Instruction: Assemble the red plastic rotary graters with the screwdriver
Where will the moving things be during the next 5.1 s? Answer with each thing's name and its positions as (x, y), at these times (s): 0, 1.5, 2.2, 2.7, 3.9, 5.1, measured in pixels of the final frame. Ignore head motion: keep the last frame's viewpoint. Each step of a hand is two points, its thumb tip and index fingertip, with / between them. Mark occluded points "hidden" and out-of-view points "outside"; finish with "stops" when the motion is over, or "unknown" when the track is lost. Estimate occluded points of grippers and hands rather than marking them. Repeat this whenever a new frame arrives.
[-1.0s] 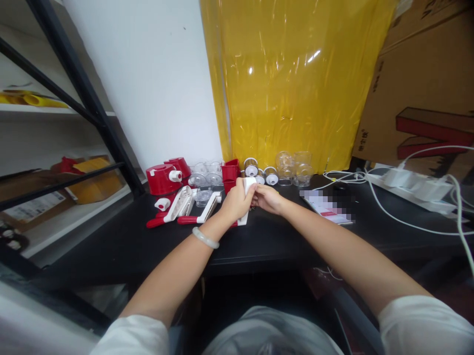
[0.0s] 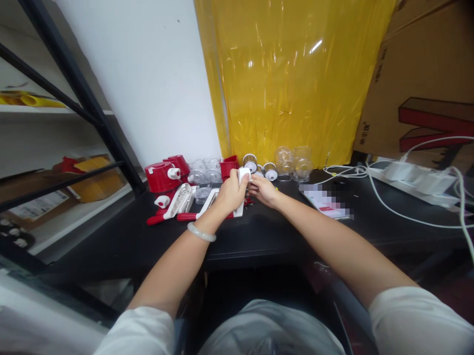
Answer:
white crank arm with red grip: (241, 191) (240, 186) (231, 185) (235, 193) (211, 189) (206, 181)
white plastic crank cover: hidden hidden (252, 178) (253, 182) (239, 181) (214, 210)
left hand: (246, 174)/(242, 177) (245, 176)/(240, 170) (234, 167)/(232, 170) (249, 188)/(246, 175) (222, 173)/(223, 169) (207, 169)/(204, 166)
right hand: (244, 181)/(251, 182) (244, 176)/(254, 185) (261, 165)/(269, 176) (260, 169)/(266, 177) (247, 173)/(247, 175) (219, 202)/(220, 199)

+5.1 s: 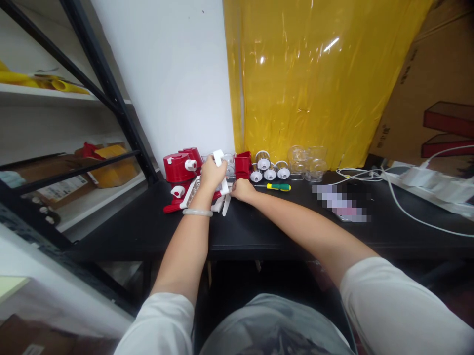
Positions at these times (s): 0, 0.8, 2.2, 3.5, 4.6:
white crank arm with red grip: (221, 174) (222, 174) (242, 193) (254, 179) (254, 179)
left hand: (223, 162)/(219, 159) (224, 163)/(220, 161) (258, 169)/(252, 181) (260, 184)/(258, 183) (258, 187)/(257, 183)
right hand: (232, 195)/(233, 193) (235, 194)/(235, 193) (253, 183)/(251, 186) (261, 181)/(258, 181) (260, 181)/(257, 181)

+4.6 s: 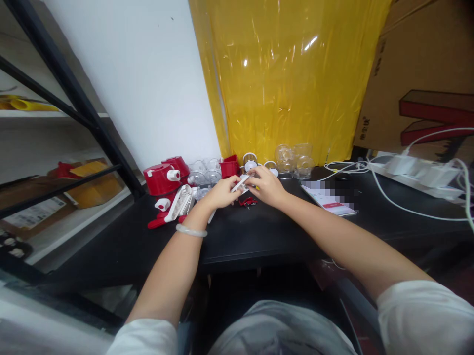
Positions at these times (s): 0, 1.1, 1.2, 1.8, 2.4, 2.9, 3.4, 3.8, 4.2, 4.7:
white crank arm with red grip: (240, 184) (242, 185) (243, 185) (244, 187) (247, 191) (248, 192) (250, 196) (250, 194) (235, 177) (211, 196)
left hand: (245, 192)/(244, 188) (242, 191)/(239, 190) (242, 191)/(239, 190) (243, 193)/(241, 193) (246, 198)/(246, 196) (246, 199)/(247, 184) (249, 204)/(252, 184) (249, 203)/(252, 179) (237, 182)/(235, 179) (214, 188)/(205, 187)
right hand: (247, 185)/(244, 186) (254, 205)/(253, 204) (255, 206)/(254, 206) (253, 183)/(253, 184) (249, 194)/(248, 187) (251, 197)/(248, 188) (253, 200)/(249, 198) (253, 196)/(244, 188) (260, 170)/(258, 168) (251, 192)/(248, 193)

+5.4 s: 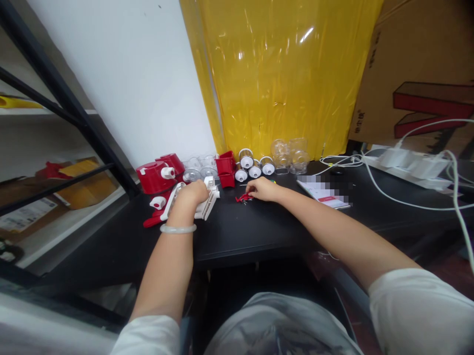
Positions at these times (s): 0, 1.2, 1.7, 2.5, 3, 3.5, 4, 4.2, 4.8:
white crank arm with red grip: (207, 197) (204, 186) stops
green and yellow screwdriver: (257, 184) (257, 184) (257, 184) (257, 184) (257, 184) (257, 184) (260, 181) (270, 167) (285, 163)
clear plastic grater housing: (298, 156) (298, 156) (296, 155) (302, 144) (230, 166) (223, 163) (235, 163) (238, 169) (242, 182)
left hand: (209, 192)/(202, 189) (213, 170)/(202, 161) (223, 173)/(218, 160) (220, 171)/(221, 157) (231, 174)/(226, 149) (231, 174)/(207, 157) (240, 180)/(219, 153) (239, 183)/(224, 154) (240, 193)/(233, 167)
right hand: (250, 195)/(246, 195) (258, 168)/(257, 166) (289, 155)/(309, 140) (300, 156)/(316, 140) (233, 176)/(216, 149) (258, 171)/(262, 172) (261, 180)/(265, 180) (270, 161)/(275, 161) (300, 151)/(299, 152)

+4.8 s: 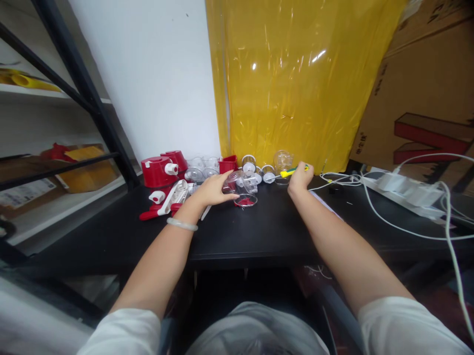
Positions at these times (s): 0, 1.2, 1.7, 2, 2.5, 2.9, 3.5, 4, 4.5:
right hand: (302, 163)/(301, 165) (289, 162)/(284, 166) (296, 165)/(289, 168) (294, 163)/(289, 168) (296, 167)/(291, 170) (296, 168)/(292, 170) (296, 166)/(291, 170) (297, 168)/(293, 170) (295, 162)/(290, 168)

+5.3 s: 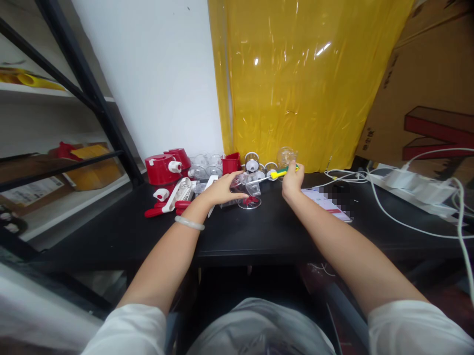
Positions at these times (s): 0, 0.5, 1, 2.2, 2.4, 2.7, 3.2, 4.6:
right hand: (294, 158)/(291, 165) (288, 163)/(287, 167) (287, 162)/(285, 167) (286, 162)/(286, 167) (287, 159)/(286, 169) (284, 164)/(287, 165) (284, 161)/(286, 167) (287, 161)/(287, 166)

